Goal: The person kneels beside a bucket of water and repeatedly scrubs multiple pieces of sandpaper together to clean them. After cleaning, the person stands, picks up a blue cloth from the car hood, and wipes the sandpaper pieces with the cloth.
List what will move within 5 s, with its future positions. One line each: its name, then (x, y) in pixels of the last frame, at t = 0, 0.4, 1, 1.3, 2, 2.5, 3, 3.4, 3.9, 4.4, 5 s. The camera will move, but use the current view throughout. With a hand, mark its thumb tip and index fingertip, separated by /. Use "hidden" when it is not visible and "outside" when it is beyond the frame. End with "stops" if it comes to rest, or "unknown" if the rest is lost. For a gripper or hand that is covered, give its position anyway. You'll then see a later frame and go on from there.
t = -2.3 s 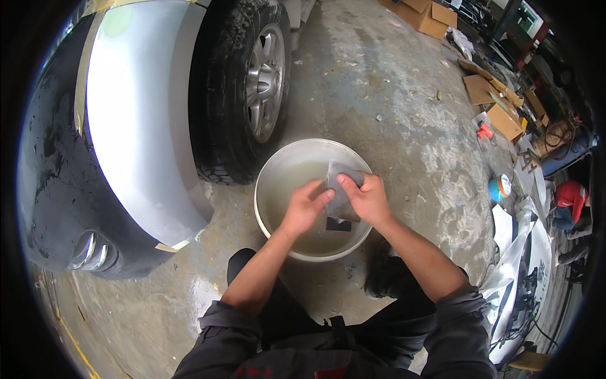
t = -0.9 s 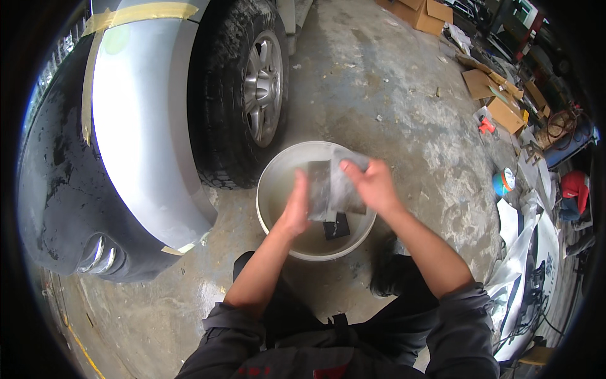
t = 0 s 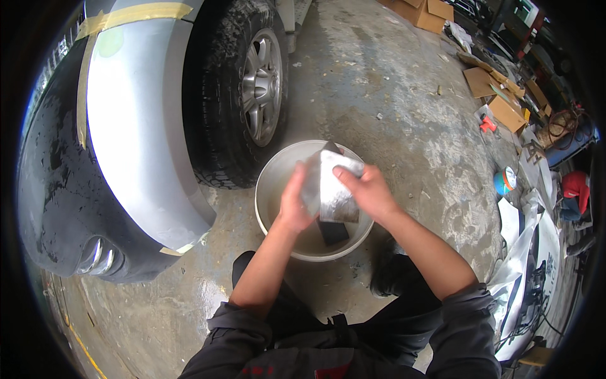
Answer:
grey folded sandpaper: (339, 188) (344, 187) (341, 199) (329, 214) (331, 207) (347, 188) (351, 189) (347, 188) (342, 197) (347, 193) (347, 189)
dark olive-backed sandpaper: (314, 178) (318, 188) (320, 176) (321, 169) (329, 171) (319, 194) (323, 179) (320, 184) (325, 176) (325, 191) (327, 198)
left hand: (292, 160)/(325, 155) (291, 159)/(327, 165) (291, 159)/(329, 156) (282, 154)/(326, 146) (294, 164)/(336, 162) (322, 166)/(332, 165) (339, 180)/(335, 167) (336, 183)/(330, 168) (311, 168)/(331, 171) (319, 168)/(334, 182) (334, 175)/(331, 182)
right hand: (340, 168)/(336, 169) (335, 170)/(334, 173) (332, 180)/(334, 176) (331, 181)/(331, 181) (333, 178)/(333, 176) (348, 165)/(344, 167) (351, 167)/(343, 167) (343, 170)/(343, 173) (337, 171)/(336, 169) (332, 180)/(334, 178) (348, 167)/(344, 170)

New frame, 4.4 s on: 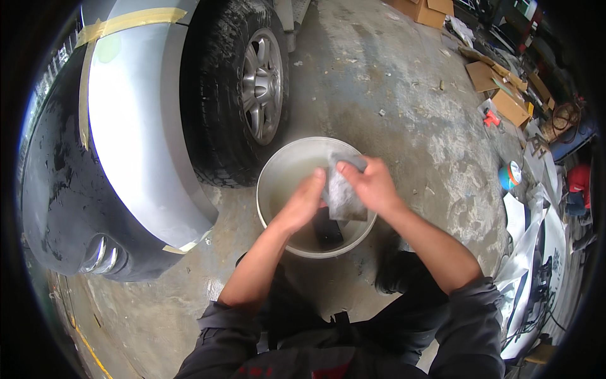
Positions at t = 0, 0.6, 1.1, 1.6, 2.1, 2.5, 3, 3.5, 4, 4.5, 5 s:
grey folded sandpaper: (347, 189) (346, 184) (350, 184) (346, 183) (342, 180) (340, 184) (347, 174) (349, 178) (338, 194) (337, 191) (326, 206)
dark olive-backed sandpaper: (325, 187) (326, 194) (328, 203) (325, 202) (320, 183) (319, 170) (316, 187) (317, 187) (313, 182) (312, 171) (317, 158)
left hand: (318, 164)/(334, 178) (333, 170)/(330, 178) (336, 177)/(336, 172) (332, 179)/(333, 175) (328, 175)/(329, 166) (329, 178)/(331, 167) (308, 169)/(326, 150) (287, 150)/(331, 146) (282, 148)/(332, 144) (287, 146)/(331, 140) (281, 146)/(321, 136)
right hand: (331, 175)/(334, 174) (347, 162)/(343, 165) (343, 164)/(343, 166) (337, 165)/(340, 168) (335, 160)/(337, 162) (340, 162)/(338, 166) (341, 155)/(334, 155) (331, 167)/(333, 168) (322, 183)/(323, 183) (324, 183)/(322, 179) (324, 179)/(318, 176)

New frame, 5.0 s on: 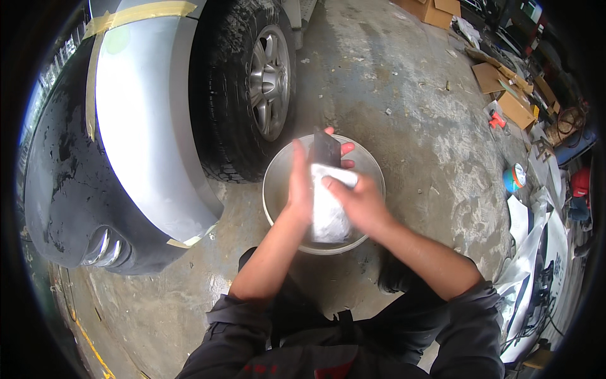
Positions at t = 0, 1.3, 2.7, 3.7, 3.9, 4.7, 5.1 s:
grey folded sandpaper: (332, 203) (364, 167) (341, 194) (330, 206) (332, 202) (364, 165) (350, 181)
dark olive-backed sandpaper: (325, 154) (333, 169) (320, 185) (314, 150) (299, 145) (334, 179) (332, 198)
left hand: (289, 141)/(329, 133) (333, 165)/(333, 157) (302, 150)/(343, 148) (304, 140)/(325, 132) (293, 146)/(313, 135) (335, 177)/(329, 165) (338, 188)/(340, 171)
right hand: (331, 175)/(325, 173) (371, 147)/(363, 147) (341, 164)/(339, 160) (324, 184)/(322, 178) (330, 179)/(326, 182) (366, 142)/(358, 145) (344, 165)/(339, 165)

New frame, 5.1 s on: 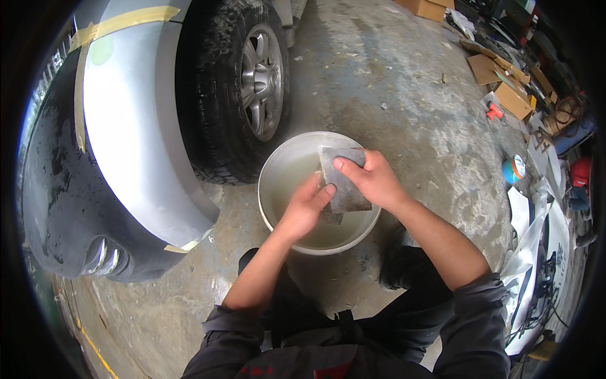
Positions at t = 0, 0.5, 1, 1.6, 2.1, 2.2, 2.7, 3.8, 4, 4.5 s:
grey folded sandpaper: (346, 179) (348, 176) (341, 186) (372, 173) (332, 194) (334, 192) (348, 173) (364, 160) (342, 175) (334, 179)
dark olive-backed sandpaper: (328, 197) (318, 186) (315, 179) (301, 178) (290, 178) (295, 177) (308, 179) (326, 189) (326, 207) (309, 179)
left hand: (333, 187)/(336, 170) (295, 158)/(332, 156) (308, 158)/(317, 151) (332, 197)/(331, 192) (282, 174)/(282, 166) (285, 176)/(287, 167) (298, 177)/(295, 168) (319, 181)/(320, 179) (316, 171)/(328, 168) (276, 151)/(318, 139)
right hand: (339, 163)/(333, 164) (331, 164)/(332, 162) (339, 162)/(335, 159) (370, 152)/(368, 156) (325, 196)/(328, 190) (330, 199)/(330, 189) (346, 169)/(352, 156) (367, 143)/(365, 147) (343, 160)/(343, 164) (327, 172)/(323, 174)

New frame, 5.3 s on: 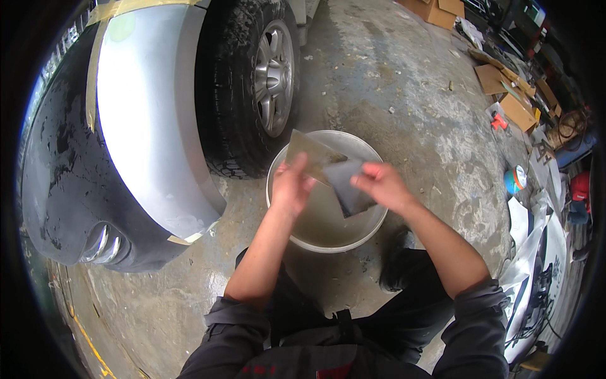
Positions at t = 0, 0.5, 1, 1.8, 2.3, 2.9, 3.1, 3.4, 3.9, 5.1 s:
grey folded sandpaper: (350, 187) (348, 185) (349, 169) (358, 183) (333, 189) (369, 180) (372, 181) (375, 179) (369, 179) (367, 180)
dark olive-backed sandpaper: (313, 157) (314, 154) (338, 190) (314, 186) (297, 174) (339, 175) (339, 173) (342, 173) (338, 174) (329, 174)
left hand: (302, 154)/(302, 150) (304, 156)/(306, 153) (336, 178)/(338, 177) (321, 185)/(312, 175) (299, 171)/(294, 168) (324, 164)/(329, 165) (325, 162)/(332, 165) (328, 162)/(332, 159) (324, 163)/(327, 161) (325, 163)/(324, 171)
right hand: (353, 182)/(360, 185) (359, 170)/(363, 174) (355, 160)/(351, 158) (357, 178)/(357, 175) (334, 188)/(337, 183) (361, 177)/(357, 164) (366, 176)/(362, 161) (365, 180)/(359, 160) (356, 184)/(349, 159) (359, 191)/(352, 175)

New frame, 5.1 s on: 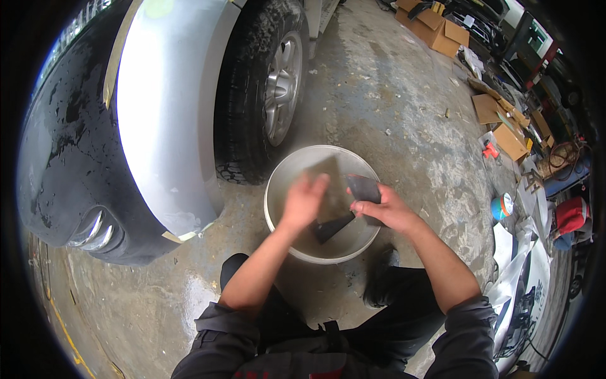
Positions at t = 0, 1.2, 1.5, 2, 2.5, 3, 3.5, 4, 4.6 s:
grey folded sandpaper: (365, 196) (354, 183) (369, 180) (387, 198) (376, 206) (372, 210) (385, 210) (428, 230) (502, 336)
dark olive-backed sandpaper: (329, 188) (348, 178) (336, 177) hidden hidden hidden hidden hidden hidden
left hand: (326, 176)/(324, 184) (346, 183)/(339, 189) (334, 178)/(337, 180) (345, 237)/(342, 235) (332, 228)/(329, 226) (328, 221)/(326, 220) (321, 225)/(319, 225) (325, 212)/(331, 216) outside
right hand: (357, 206)/(351, 191) (373, 179)/(374, 173) (375, 171)/(370, 166) (390, 189)/(391, 179) (381, 200)/(387, 191) (378, 207)/(380, 194) (391, 205)/(388, 199) (439, 231)/(433, 220) (520, 330)/(503, 309)

